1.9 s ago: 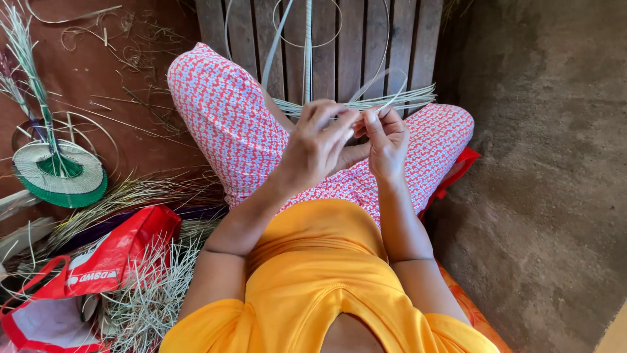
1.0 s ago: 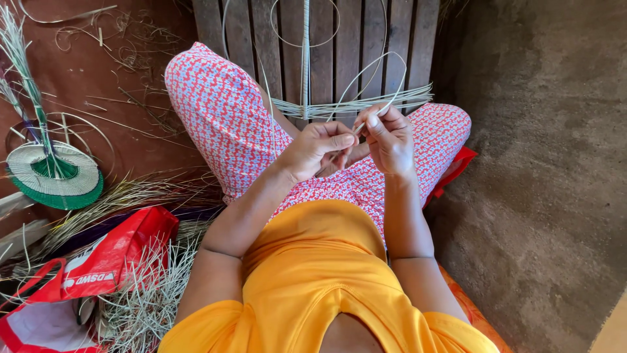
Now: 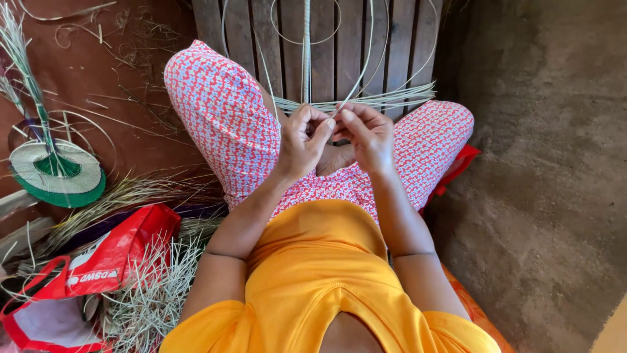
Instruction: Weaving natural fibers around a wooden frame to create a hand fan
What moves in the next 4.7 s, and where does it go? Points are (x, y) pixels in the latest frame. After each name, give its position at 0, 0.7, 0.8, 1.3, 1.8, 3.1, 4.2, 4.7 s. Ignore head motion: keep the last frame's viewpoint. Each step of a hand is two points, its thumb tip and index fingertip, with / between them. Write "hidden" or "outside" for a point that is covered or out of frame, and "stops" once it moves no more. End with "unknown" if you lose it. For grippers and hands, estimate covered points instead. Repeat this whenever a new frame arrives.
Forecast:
long pale fiber strip: (357, 83) (363, 77) (364, 75) (368, 67) (371, 62) (368, 75) (352, 73) (407, 86)
left hand: (330, 120)/(328, 123) (332, 123)/(331, 126) (333, 128)/(331, 131) (330, 153)/(326, 156) (328, 174)/(324, 177) (349, 127)/(350, 123) (348, 131)/(348, 128) (350, 141)/(352, 136)
right hand: (345, 114)/(341, 107) (341, 110)/(339, 108) (344, 106)/(342, 105) (351, 94)/(349, 92) (355, 87)/(353, 85) (354, 119)/(354, 116) (371, 133)/(370, 109) (365, 131)/(367, 130)

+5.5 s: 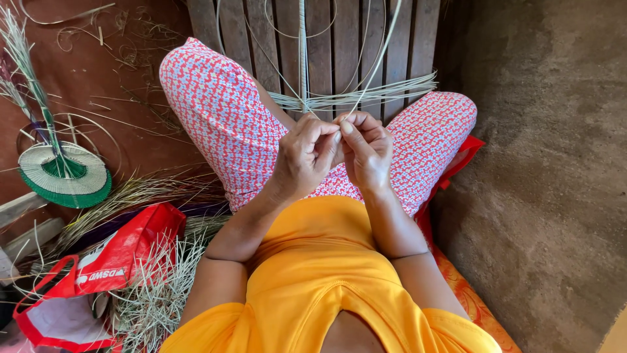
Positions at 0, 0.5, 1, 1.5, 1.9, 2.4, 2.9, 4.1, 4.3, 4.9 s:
long pale fiber strip: (375, 69) (396, 72) (382, 74) (370, 71) (378, 69) (381, 64) (388, 56) (401, 67) (397, 68) (379, 71)
left hand: (335, 133)/(337, 131) (339, 142)/(340, 146) (341, 128)/(340, 131) (335, 131)/(333, 130) (339, 145)/(339, 148) (337, 162)/(337, 160) (328, 154)/(329, 157) (347, 120)/(349, 118) (340, 120)/(345, 123) (340, 122)/(339, 118)
right hand: (345, 124)/(344, 124) (374, 101)/(372, 99) (350, 122)/(348, 120) (342, 117)/(340, 117) (358, 98)/(356, 99) (367, 84)/(365, 83) (382, 82)/(369, 78) (360, 103)/(360, 101) (363, 104)/(356, 102) (352, 113)/(351, 111)

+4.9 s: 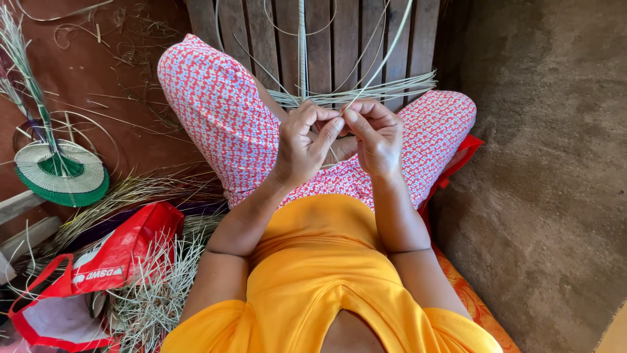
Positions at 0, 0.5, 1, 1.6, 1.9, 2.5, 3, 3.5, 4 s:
long pale fiber strip: (379, 69) (377, 65) (384, 67) (374, 62) (371, 65) (385, 60) (362, 76) (386, 69) (396, 61)
left hand: (339, 120)/(339, 116) (339, 120)/(340, 117) (336, 121)/(337, 121) (334, 132)/(333, 130) (334, 139)/(334, 137) (339, 160)/(339, 159) (328, 137)/(330, 137) (334, 145)/(335, 144) (335, 165)/(335, 162)
right hand: (351, 111)/(350, 110) (347, 111)/(346, 110) (343, 113)/(342, 113) (340, 112)/(340, 113) (343, 107)/(344, 107) (369, 81)/(369, 80) (345, 123)/(340, 116) (348, 108)/(347, 106) (378, 76)/(374, 72)

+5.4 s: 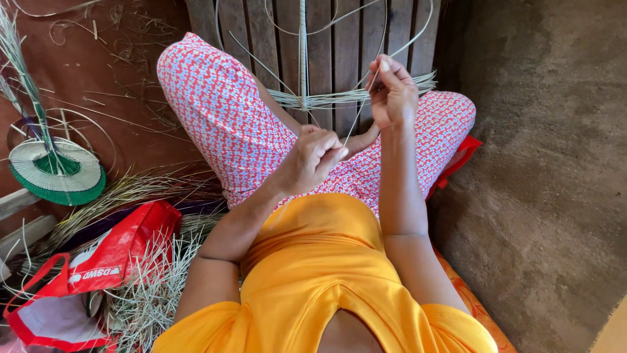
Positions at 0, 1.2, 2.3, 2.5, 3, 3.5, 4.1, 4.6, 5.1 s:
long pale fiber strip: (400, 51) (349, 129) (343, 53) (364, 73) (378, 96) (315, 81) (311, 77) (316, 78) (282, 76)
left hand: (346, 151)/(328, 160) (211, 200)/(205, 204) (91, 56)/(96, 62) (227, 76)/(234, 75) (301, 71)/(296, 63) (312, 82)/(313, 81) (306, 76)/(307, 75) (309, 78)/(306, 81) (197, 68)/(201, 71)
right hand: (380, 64)/(380, 58) (509, 63)/(510, 63) unknown

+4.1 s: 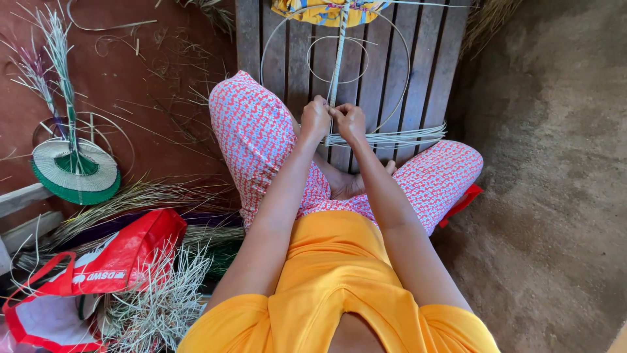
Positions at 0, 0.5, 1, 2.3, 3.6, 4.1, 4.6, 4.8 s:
long pale fiber strip: (330, 108) (336, 110) (306, 106) (351, 117) (307, 106) (303, 114) (308, 111) (310, 110)
left hand: (326, 106)/(327, 105) (330, 109)/(326, 111) (230, 91)/(233, 93) (343, 129)/(346, 127) (114, 91)/(119, 92) (67, 141)/(60, 134) (44, 112)/(13, 120) (240, 81)/(242, 75)
right hand: (331, 109)/(332, 111) (333, 110)/(336, 112) (331, 110)/(339, 116) (371, 112)/(370, 111) (317, 142)/(323, 115) (317, 142)/(324, 115) stops

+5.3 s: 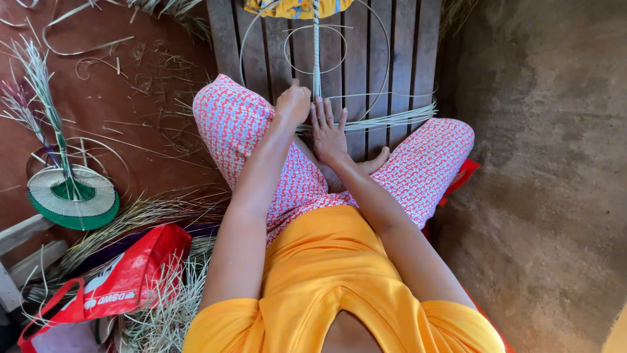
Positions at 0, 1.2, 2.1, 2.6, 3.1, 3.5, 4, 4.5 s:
long pale fiber strip: (338, 96) (392, 104) (367, 95) (369, 102) (366, 116) (355, 103) (363, 96) (358, 97)
hooped fan frame with fiber ribs: (316, 76) (319, 79) (318, 80) (322, 78) (322, 77) (323, 59) (336, 55) (330, 55)
left hand: (303, 94)/(305, 99) (316, 102)/(312, 101) (304, 105)/(307, 105) (303, 117)/(304, 116) (311, 107)/(313, 106) (321, 88)/(318, 83) (336, 87)/(331, 81) (323, 106)/(321, 97)
right hand: (309, 133)/(312, 104) (474, 98)/(476, 98) (324, 98)/(320, 95) (326, 123)/(326, 124) (319, 116)/(320, 105) (340, 117)/(341, 130) (329, 110)/(325, 112) (324, 112)/(322, 110)

